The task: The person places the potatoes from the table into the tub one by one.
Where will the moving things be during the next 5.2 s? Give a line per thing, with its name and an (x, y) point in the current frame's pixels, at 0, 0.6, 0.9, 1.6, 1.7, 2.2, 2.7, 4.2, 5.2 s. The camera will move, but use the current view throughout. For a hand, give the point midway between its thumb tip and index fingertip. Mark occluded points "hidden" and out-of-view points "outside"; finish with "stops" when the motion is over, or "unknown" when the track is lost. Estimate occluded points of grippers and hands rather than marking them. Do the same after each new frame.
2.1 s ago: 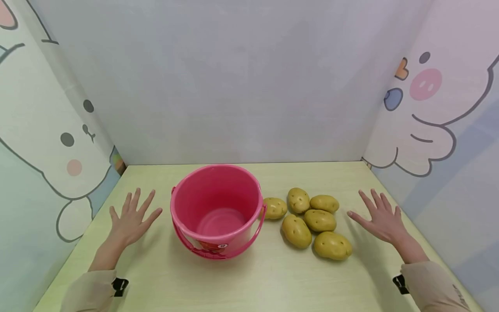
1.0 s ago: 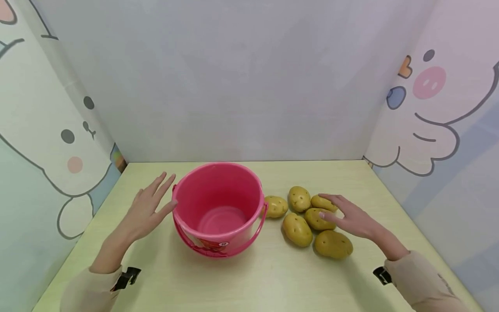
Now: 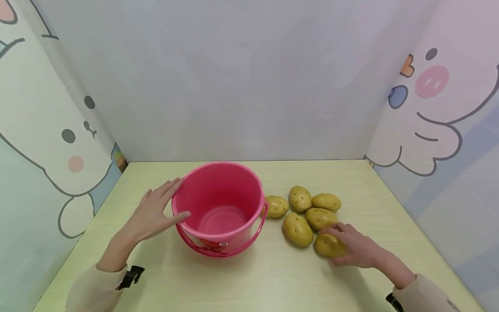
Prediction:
yellow potato: (332, 245) (331, 245) (331, 245) (332, 245) (332, 244) (332, 241) (331, 225) (312, 176) (258, 157)
right hand: (328, 252) (330, 250) (331, 249) (332, 250) (332, 250) (332, 247) (331, 230) (313, 181) (255, 161)

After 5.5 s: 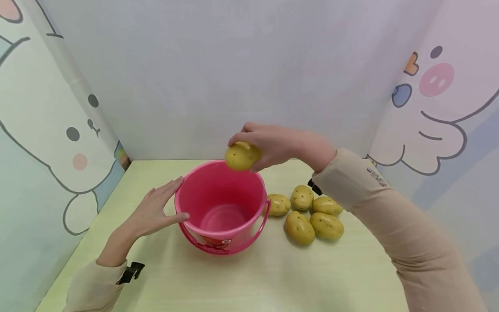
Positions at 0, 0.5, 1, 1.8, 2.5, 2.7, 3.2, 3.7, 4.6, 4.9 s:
yellow potato: (242, 157) (225, 165) (220, 172) (216, 187) (237, 214) stops
right hand: (240, 161) (223, 169) (212, 176) (208, 193) (210, 182) (214, 180) (230, 175) (253, 170) (301, 182) (311, 189)

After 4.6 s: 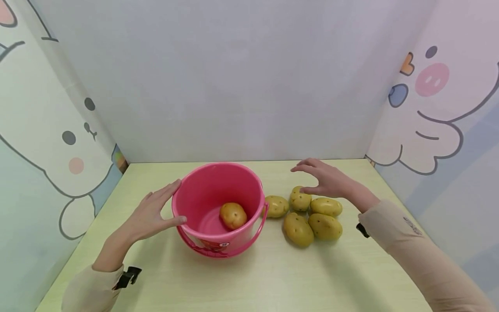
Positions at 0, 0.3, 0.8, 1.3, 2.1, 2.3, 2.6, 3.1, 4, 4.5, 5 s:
right hand: (298, 183) (308, 189) (318, 201) (322, 204) (322, 205) (321, 206) (321, 206) (323, 205) (327, 203) (325, 205) (316, 208)

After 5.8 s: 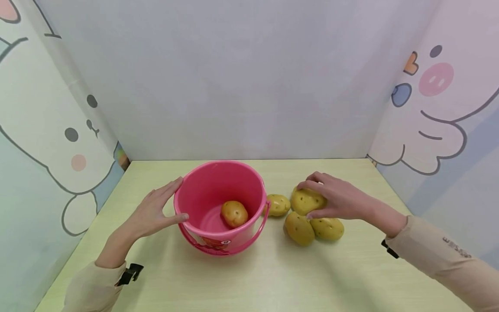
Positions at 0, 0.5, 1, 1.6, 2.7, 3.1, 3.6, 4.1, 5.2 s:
yellow potato: (310, 201) (305, 194) (298, 188) (281, 174) (228, 169) (223, 173) (219, 177) (217, 182) (211, 220)
right hand: (304, 206) (300, 200) (293, 192) (275, 178) (223, 174) (215, 177) (207, 181) (206, 187) (222, 176)

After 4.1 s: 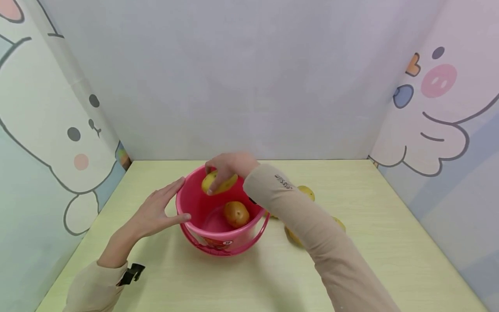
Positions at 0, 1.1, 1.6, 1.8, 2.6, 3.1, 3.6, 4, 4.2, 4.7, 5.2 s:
yellow potato: (219, 182) (213, 220) stops
right hand: (208, 187) (225, 176) (244, 171) (253, 170) (282, 182) (293, 190) (297, 197) (299, 200) stops

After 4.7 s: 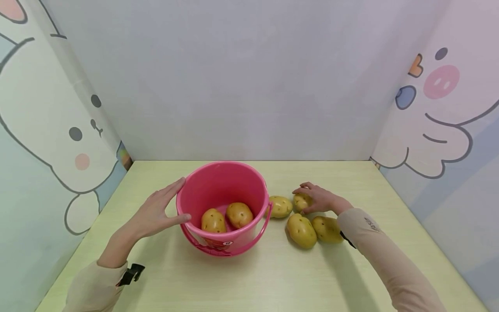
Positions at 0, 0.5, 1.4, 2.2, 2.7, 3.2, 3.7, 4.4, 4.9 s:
yellow potato: (302, 201) (302, 201) (307, 199) (311, 193) (308, 192) (308, 189) (305, 180) (290, 169) (270, 166)
right hand: (299, 205) (299, 204) (303, 201) (306, 195) (303, 195) (302, 193) (298, 184) (281, 175) (262, 171)

